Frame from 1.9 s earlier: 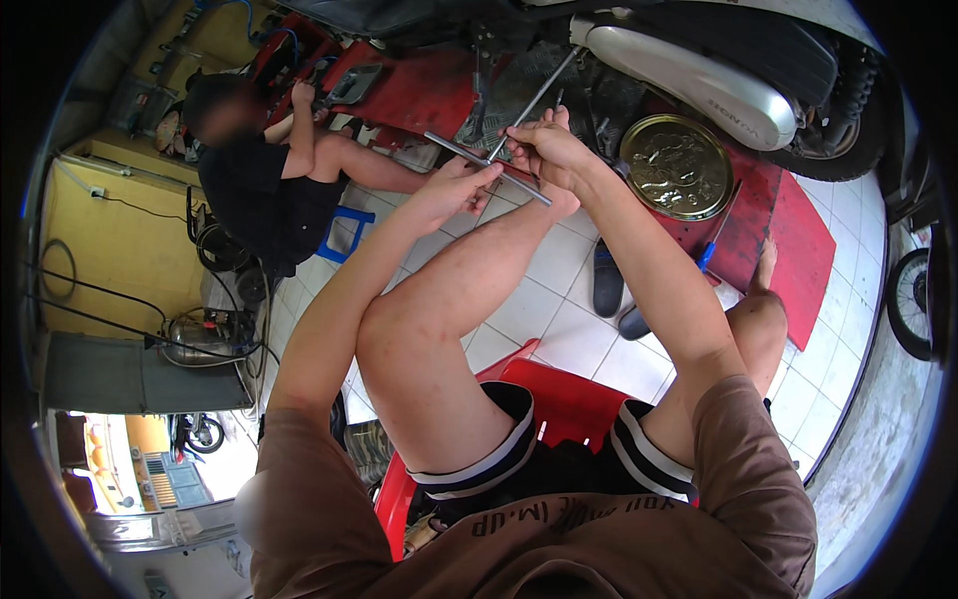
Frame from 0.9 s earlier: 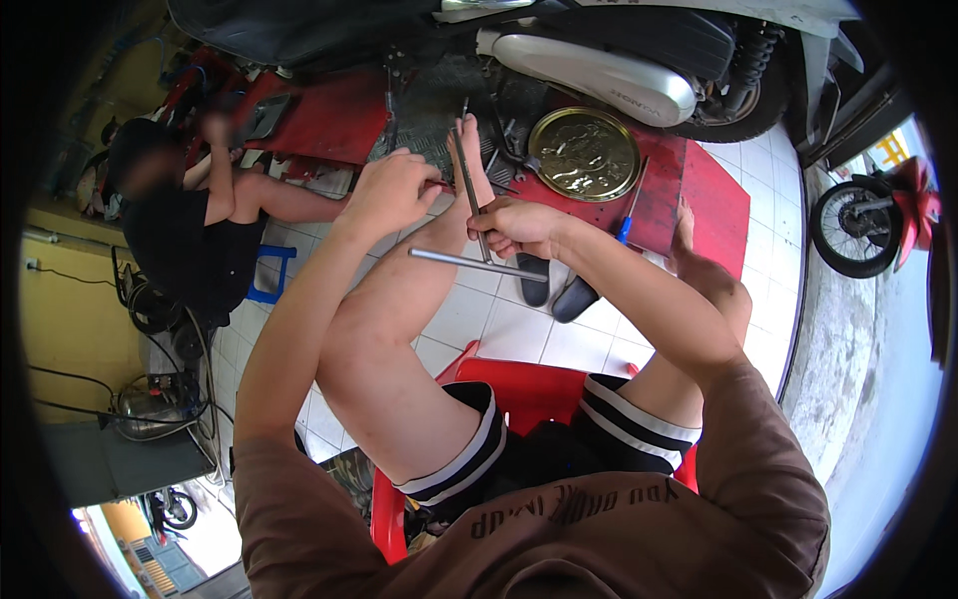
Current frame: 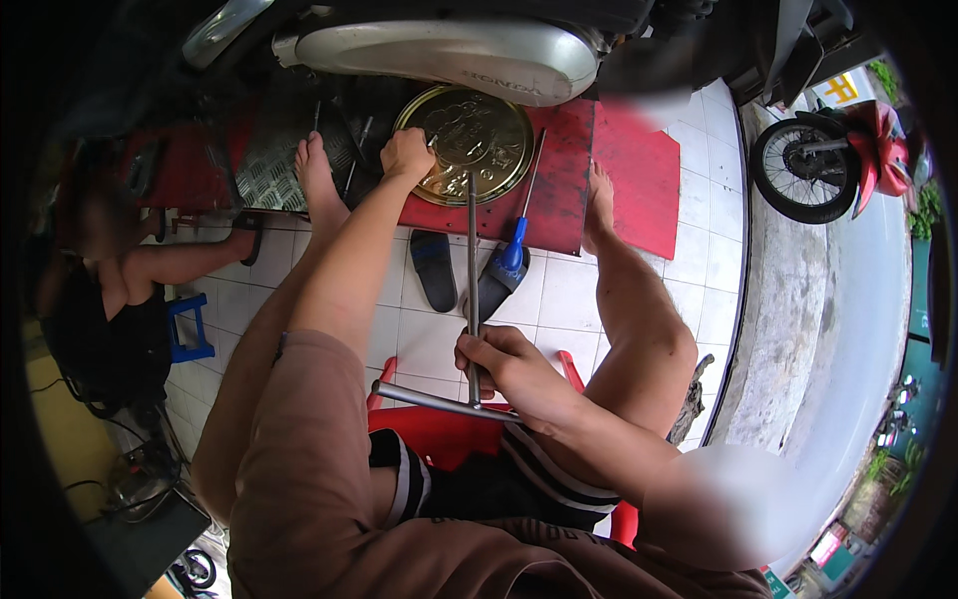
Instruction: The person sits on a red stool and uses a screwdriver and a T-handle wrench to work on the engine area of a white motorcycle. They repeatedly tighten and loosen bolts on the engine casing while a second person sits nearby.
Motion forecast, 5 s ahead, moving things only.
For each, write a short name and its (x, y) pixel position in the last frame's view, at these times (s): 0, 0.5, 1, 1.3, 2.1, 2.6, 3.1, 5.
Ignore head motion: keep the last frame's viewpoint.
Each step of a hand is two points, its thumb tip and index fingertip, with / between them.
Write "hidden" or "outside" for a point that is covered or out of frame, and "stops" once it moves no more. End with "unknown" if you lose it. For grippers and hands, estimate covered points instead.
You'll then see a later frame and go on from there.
large steel T-handle wrench: (473, 299) (450, 291) (431, 331) (461, 326) (460, 185) (463, 175) (456, 178) (469, 194)
small metal bolt: (431, 141) (405, 149) (358, 161) (384, 148) (403, 71) hidden hidden hidden
left hand: (431, 148)/(423, 143) (403, 152)/(415, 159) (357, 161)/(365, 164) (395, 155)/(403, 159) (408, 78)/(411, 70) (409, 76)/(408, 62) (414, 78)/(415, 66) (465, 71)/(455, 53)
right hand: (459, 337)/(461, 367) (458, 347)/(461, 366) (428, 414)/(431, 430) (466, 397)/(471, 420) (458, 226)/(456, 250) (453, 210)/(451, 236) (438, 218)/(433, 239) (447, 243)/(432, 266)

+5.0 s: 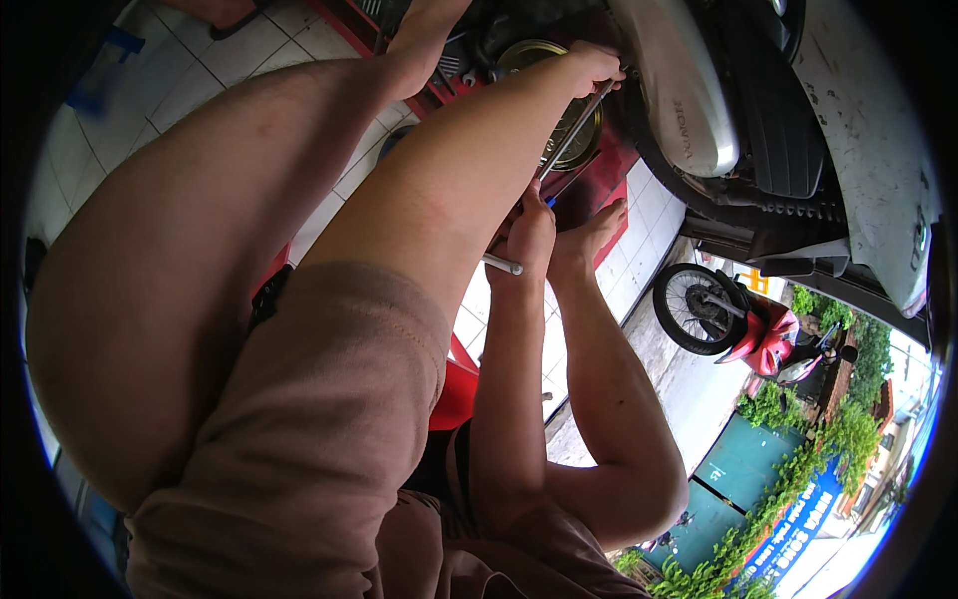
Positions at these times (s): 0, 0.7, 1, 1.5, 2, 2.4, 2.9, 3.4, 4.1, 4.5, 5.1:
large steel T-handle wrench: (557, 154) (557, 182) (568, 172) (564, 161) (568, 153) (550, 135) (565, 119) (582, 117) (609, 142) (599, 156) (594, 148)
small T-handle socket wrench: hidden hidden hidden hidden hidden hidden hidden (368, 33) (368, 33) (347, 79) (318, 11)
left hand: (623, 76)/(619, 56) (632, 82)/(608, 55) (628, 77)/(616, 56) (619, 68)/(619, 61) (585, 111)/(592, 131) (579, 111)/(573, 115) (587, 69)/(563, 43) (470, 201)/(482, 200) (298, 141)/(290, 135) (337, 142)/(334, 141) (263, 102)/(262, 102)
right hand: (535, 179)/(515, 188) (550, 182)/(530, 184) (552, 183)/(530, 190) (567, 173)/(550, 185) (581, 148)/(568, 164) (535, 162)/(517, 168) (523, 128)/(518, 135) (554, 118)/(549, 117) (616, 152)/(586, 145) (607, 157)/(595, 172) (602, 148)/(580, 157)

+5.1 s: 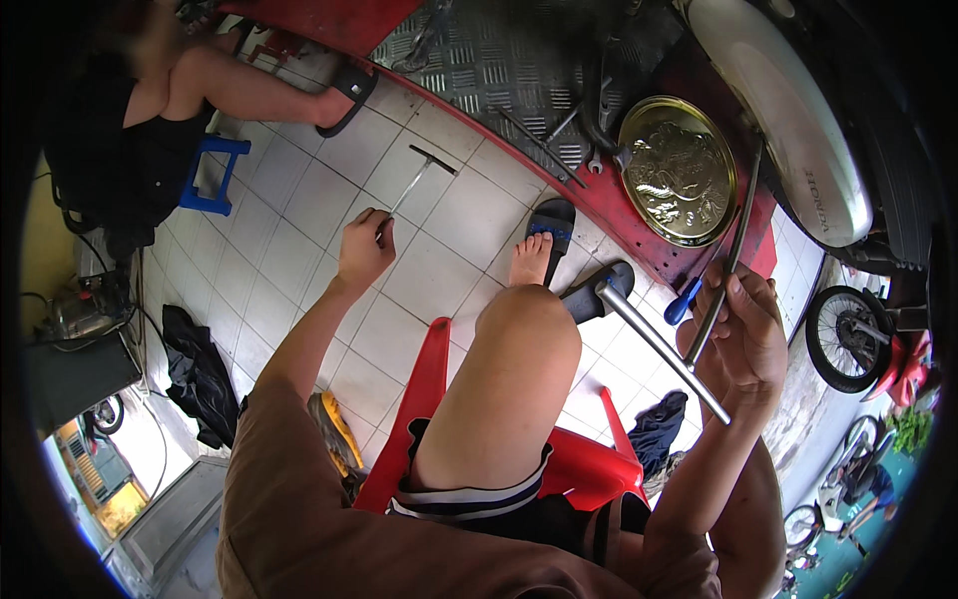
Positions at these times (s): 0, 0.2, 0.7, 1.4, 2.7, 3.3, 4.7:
large steel T-handle wrench: (726, 270) (716, 259) (707, 254) (730, 222) (686, 240) (688, 237) (696, 259)
small T-handle socket wrench: (410, 186) (428, 133) (475, 89) (453, 145) (486, 75) hidden (498, 134)
left hand: (395, 217)/(394, 217) (432, 144)/(426, 148) (504, 79)/(498, 79) (668, 236)/(680, 228) (554, 29)/(533, 17) (563, 42)/(552, 35) (638, 259)/(642, 264)
right hand: (733, 272)/(713, 280) (723, 260)/(702, 271) (715, 249)/(696, 265) (682, 191)/(675, 218) (669, 239)/(664, 255) (666, 251)/(648, 269) (699, 258)/(678, 264)

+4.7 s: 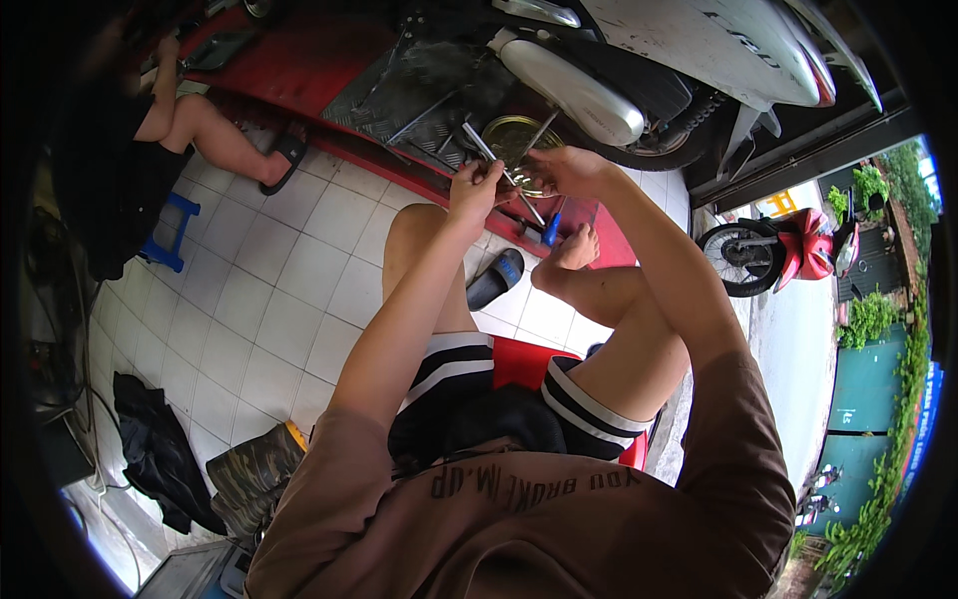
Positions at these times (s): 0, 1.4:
left hand: (495, 160)/(499, 167) (486, 139)/(486, 140)
right hand: (524, 150)/(518, 162) (504, 146)/(502, 156)

